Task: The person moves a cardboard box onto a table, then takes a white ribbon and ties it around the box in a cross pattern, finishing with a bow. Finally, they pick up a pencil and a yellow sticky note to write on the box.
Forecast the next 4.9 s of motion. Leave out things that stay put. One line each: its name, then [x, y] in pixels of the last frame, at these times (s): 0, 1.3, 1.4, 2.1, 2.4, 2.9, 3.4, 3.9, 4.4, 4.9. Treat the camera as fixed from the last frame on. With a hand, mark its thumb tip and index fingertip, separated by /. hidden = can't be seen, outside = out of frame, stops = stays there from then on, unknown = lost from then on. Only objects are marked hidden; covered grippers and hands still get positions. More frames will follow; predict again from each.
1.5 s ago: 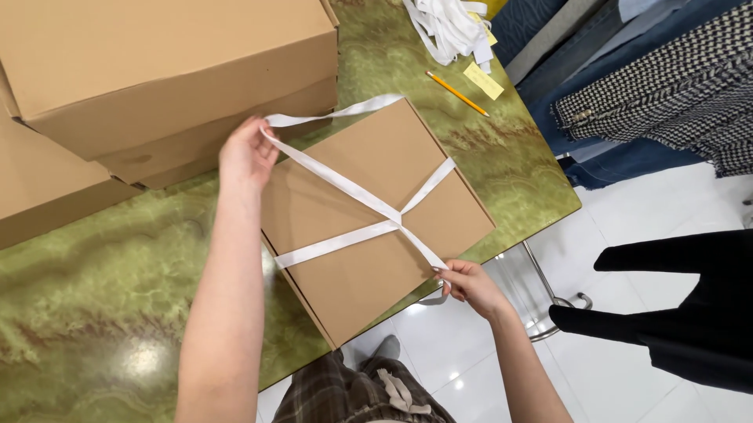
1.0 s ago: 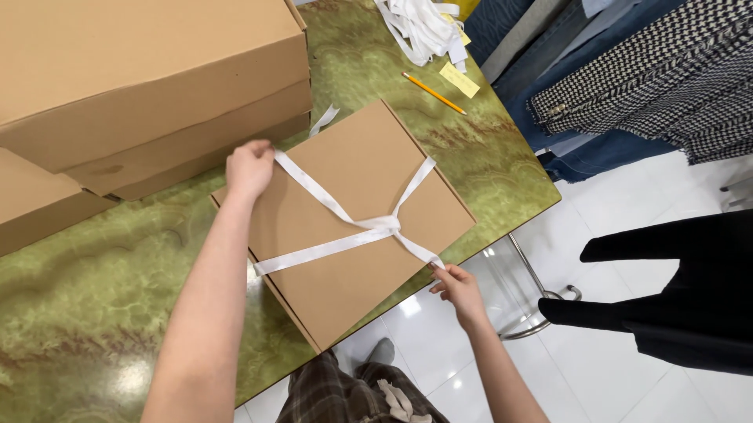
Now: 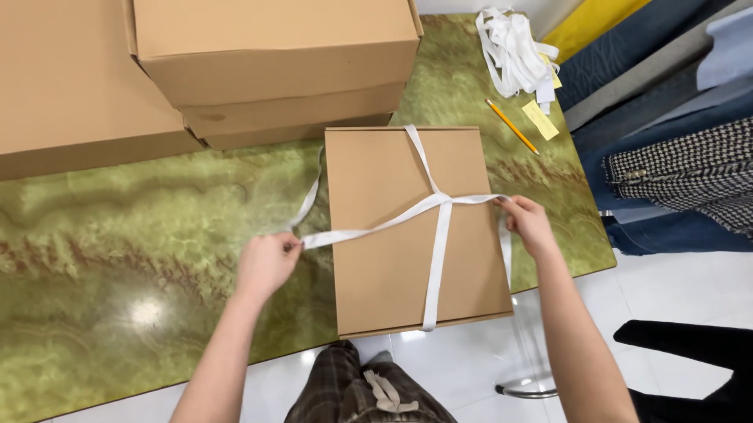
long white ribbon: [441, 200] [435, 200] [436, 196] [418, 195] [422, 194] [414, 197] [407, 199] [411, 201] [413, 196] [434, 193]
left hand: [300, 250]/[302, 247] [412, 201]/[403, 202] [415, 199]/[406, 200] [400, 191]/[393, 199] [423, 195]/[407, 203] [407, 196]/[403, 202] [409, 193]/[404, 203] [409, 194]/[405, 203] [403, 197]/[403, 203] [388, 203]/[383, 209]
right hand: [500, 200]/[498, 204] [445, 217]/[450, 215] [441, 217]/[444, 217] [408, 241]/[408, 245] [418, 248]/[421, 244] [466, 240]/[462, 233] [528, 203]/[529, 196] [421, 217]/[426, 210] [433, 223]/[439, 218] [469, 210]/[471, 212]

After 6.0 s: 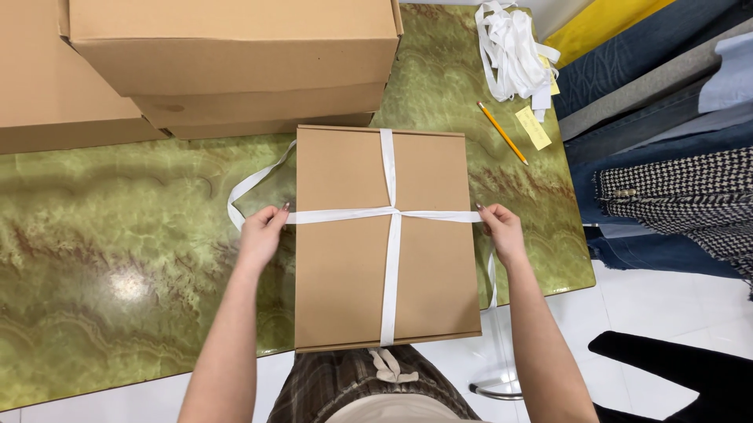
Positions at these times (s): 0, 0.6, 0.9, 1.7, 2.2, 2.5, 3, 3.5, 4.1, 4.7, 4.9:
flat brown cardboard box: [385, 233] [385, 233] [385, 233] [385, 233] [385, 234] [385, 232] [421, 215] [451, 251] [407, 238] stops
long white ribbon: [394, 211] [392, 209] [391, 208] [392, 207] [391, 209] [390, 206] [425, 207] [470, 245] [401, 235] [402, 240] [404, 246]
left hand: [286, 211]/[286, 223] [293, 207]/[272, 208] [290, 210]/[289, 218] [291, 209]/[294, 210] [308, 186]/[302, 205] [317, 174]/[303, 203] [325, 168]/[317, 175] [289, 231]/[298, 190] [311, 256]/[306, 231] [274, 218]/[293, 194] [246, 193]/[270, 169]
right hand: [479, 209]/[480, 217] [468, 203]/[481, 202] [469, 208]/[471, 208] [476, 203]/[473, 207] [460, 183]/[463, 201] [448, 174]/[452, 196] [531, 164]/[510, 182] [592, 216]/[564, 188] [494, 245]/[505, 228] [507, 223]/[507, 217] [538, 199]/[532, 192]

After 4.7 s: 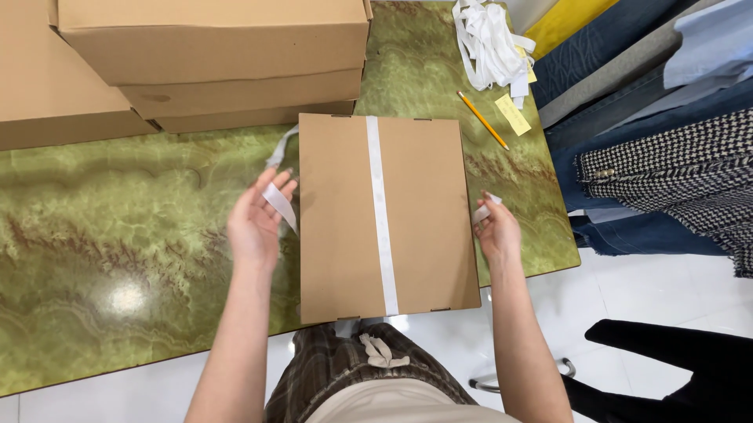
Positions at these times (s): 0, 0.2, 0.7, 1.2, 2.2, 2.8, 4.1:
long white ribbon: [381, 215] [381, 216] [371, 222] [379, 206] [379, 205] [379, 213] [375, 231]
left hand: [252, 188]/[272, 168] [221, 159]/[245, 139] [211, 92]/[226, 64] [410, 129]/[388, 74] [345, 215]/[347, 222] [360, 228]/[364, 238] [346, 248]/[351, 258]
right hand: [485, 200]/[486, 194] [511, 172]/[506, 166] [461, 79]/[485, 56] [309, 186]/[319, 167] [444, 177]/[425, 181] [408, 190]/[393, 196] [384, 214]/[378, 221]

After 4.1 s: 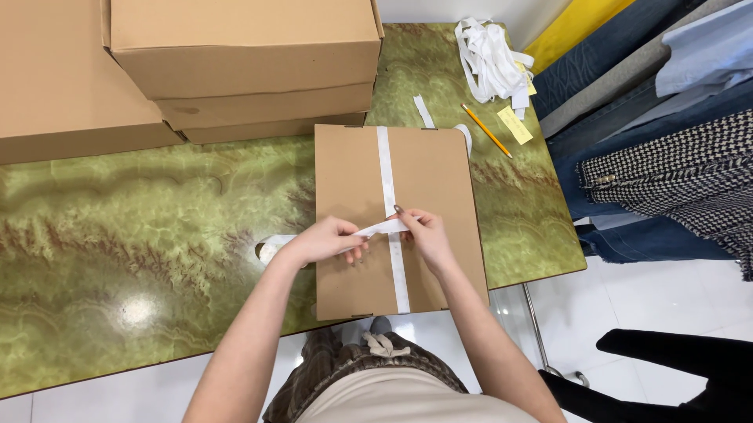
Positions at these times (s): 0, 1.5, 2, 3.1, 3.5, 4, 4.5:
left hand: [363, 242]/[367, 251] [358, 239]/[360, 245] [376, 236]/[378, 239] [406, 214]/[402, 224] [403, 217]/[402, 227] [365, 225]/[363, 229] [378, 212]/[372, 196]
right hand: [398, 212]/[392, 219] [392, 241]/[393, 240] [394, 242]/[393, 241] [412, 224]/[408, 234] [414, 226]/[411, 227] [513, 220]/[508, 220] [541, 232]/[538, 236]

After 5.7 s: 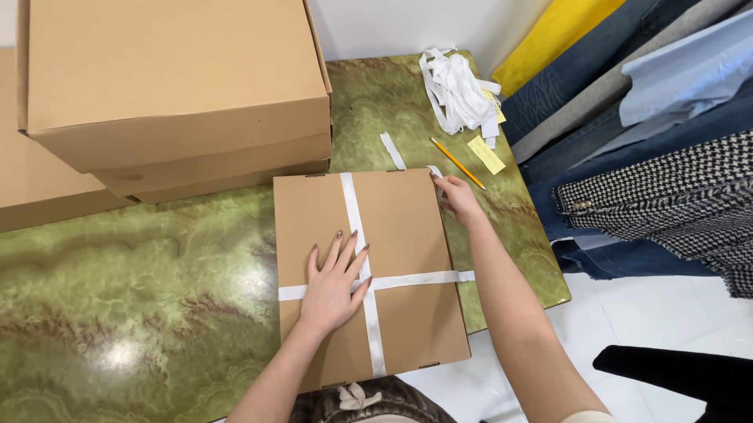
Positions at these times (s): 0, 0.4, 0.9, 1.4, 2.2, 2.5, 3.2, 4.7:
long white ribbon: [367, 282] [369, 284] [357, 318] [349, 306] [356, 283] [357, 276] [362, 269] [356, 266]
left hand: [371, 279]/[368, 248] [371, 279]/[369, 249] [364, 274]/[360, 242] [358, 236]/[365, 248] [349, 247]/[347, 267] [343, 237]/[344, 255] [359, 254]/[359, 256] [350, 243]/[355, 255]
right hand: [433, 178]/[435, 185] [469, 155]/[470, 160] [448, 156]/[448, 159] [371, 242]/[371, 246] [365, 258]/[354, 242] [362, 248]/[360, 249] [373, 240]/[375, 246] [365, 234]/[353, 234]

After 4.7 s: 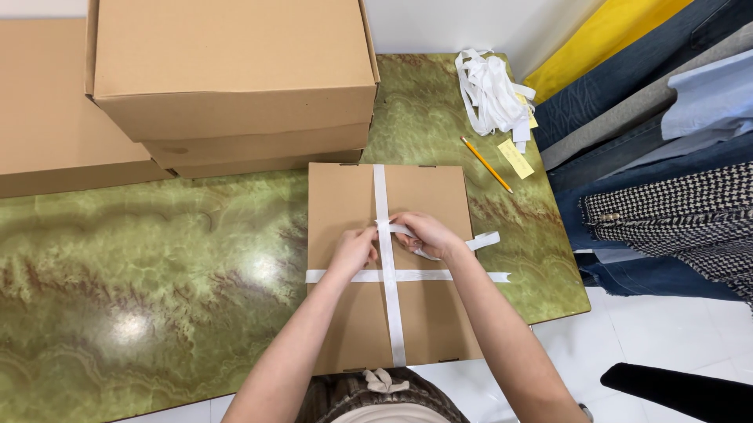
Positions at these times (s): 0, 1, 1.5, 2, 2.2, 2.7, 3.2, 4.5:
left hand: [379, 230]/[382, 243] [374, 230]/[379, 233] [372, 229]/[376, 231] [359, 228]/[362, 233] [374, 218]/[372, 234] [363, 218]/[367, 222] [270, 214]/[274, 216] [293, 190]/[298, 196]
right hand: [395, 223]/[382, 222] [391, 217]/[381, 218] [388, 218]/[380, 220] [386, 224]/[382, 223] [388, 221]/[383, 222] [390, 220]/[386, 220] [408, 211]/[407, 198] [352, 243]/[361, 194]

